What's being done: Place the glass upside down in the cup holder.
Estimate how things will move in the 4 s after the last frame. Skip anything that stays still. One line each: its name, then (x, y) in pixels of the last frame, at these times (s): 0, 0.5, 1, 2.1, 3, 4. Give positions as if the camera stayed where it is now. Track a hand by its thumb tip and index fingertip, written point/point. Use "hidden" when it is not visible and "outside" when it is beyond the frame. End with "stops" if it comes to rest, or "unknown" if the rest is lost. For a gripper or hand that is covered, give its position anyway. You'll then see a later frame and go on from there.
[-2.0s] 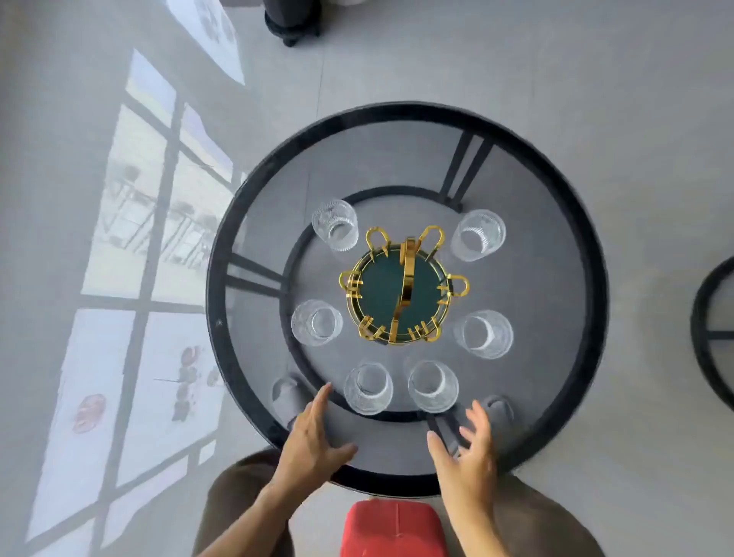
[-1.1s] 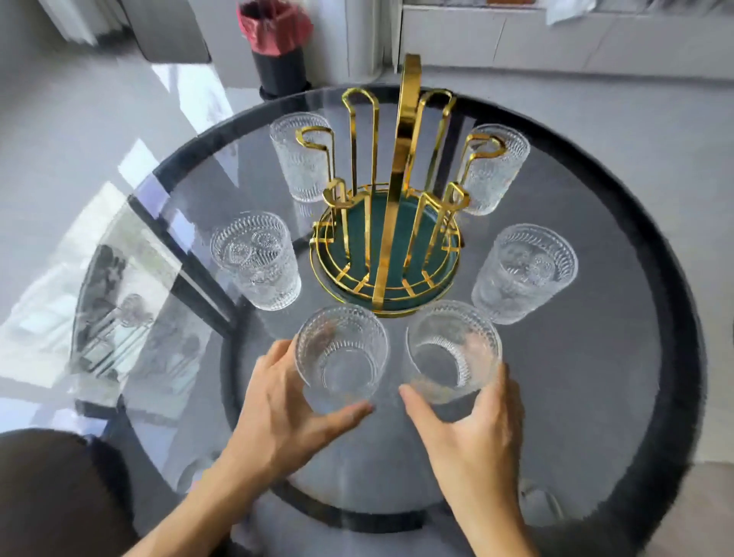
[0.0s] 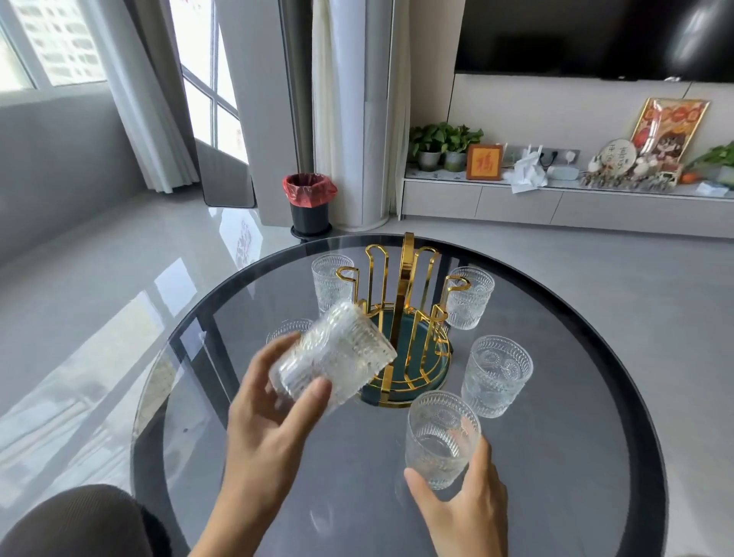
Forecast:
clear ribbed glass: (333, 358) (346, 325) (358, 306) (380, 338) stops
clear ribbed glass: (442, 440) (441, 440) (442, 440) (475, 405) (430, 340) (348, 336)
left hand: (333, 388)/(305, 342) (381, 311)/(334, 280) (387, 291)/(342, 258) (410, 300)/(409, 252) (402, 313)/(410, 247) (420, 251)/(409, 265)
right hand: (395, 484)/(456, 421) (395, 488)/(454, 424) (394, 487)/(452, 424) (444, 436)/(489, 373) (407, 334)/(427, 303) (465, 395)/(510, 357)

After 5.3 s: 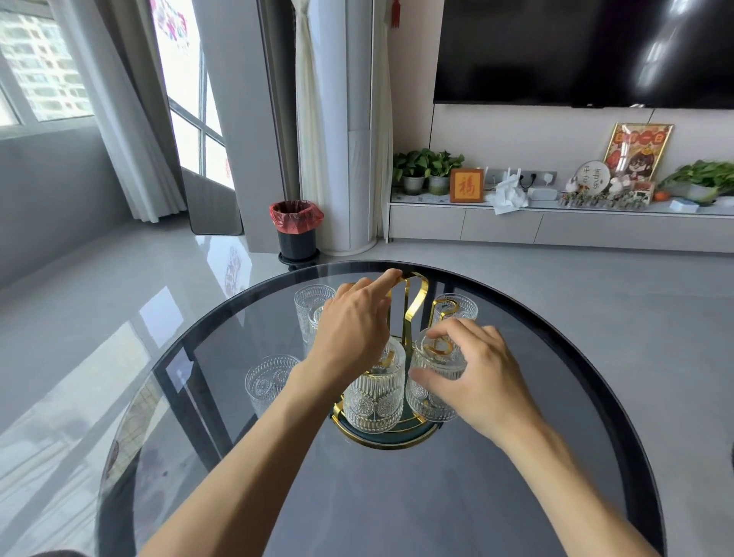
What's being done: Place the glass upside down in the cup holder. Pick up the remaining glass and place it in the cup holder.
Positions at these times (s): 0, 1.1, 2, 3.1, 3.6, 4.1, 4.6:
clear ribbed glass: (436, 376) (385, 393) stops
clear ribbed glass: (455, 312) (452, 323) (486, 337) (440, 370) stops
clear ribbed glass: (272, 384) (272, 384) (270, 376) (254, 387) (293, 239) (384, 218) (413, 227)
left hand: (384, 292)/(395, 262) (294, 406)/(251, 334) (301, 393)/(265, 360) (283, 392)/(261, 373) (333, 251)/(320, 221) (298, 331)/(282, 301) (329, 314)/(310, 300)
right hand: (409, 371)/(425, 341) (439, 341)/(479, 319) (476, 342)/(499, 316) (413, 369)/(431, 345) (302, 304)/(333, 217) (377, 251)/(407, 211) (413, 253)/(440, 226)

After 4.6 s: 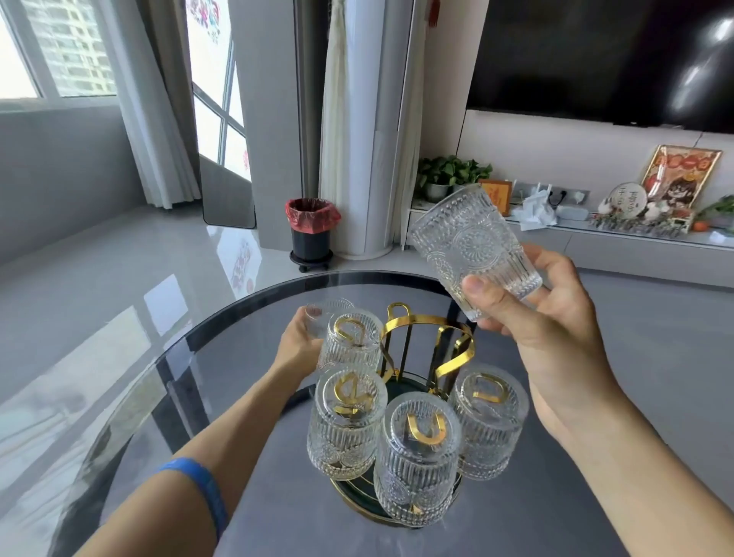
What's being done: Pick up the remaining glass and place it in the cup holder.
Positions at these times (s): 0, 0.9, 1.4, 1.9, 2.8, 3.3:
clear ribbed glass: (476, 253) (559, 295) (571, 312) (541, 321) (463, 337) (446, 351)
clear ribbed glass: (328, 319) (393, 240) (409, 294) (402, 328) (401, 343) (401, 343)
left hand: (346, 336)/(324, 316) (408, 245)/(372, 198) (430, 305)/(419, 255) (419, 340)/(414, 295) (405, 332)/(414, 321) (398, 320)/(407, 307)
right hand: (477, 288)/(507, 252) (594, 271)/(615, 281) (598, 289)/(632, 291) (537, 295)/(576, 285) (456, 309)/(457, 305) (452, 324)/(453, 347)

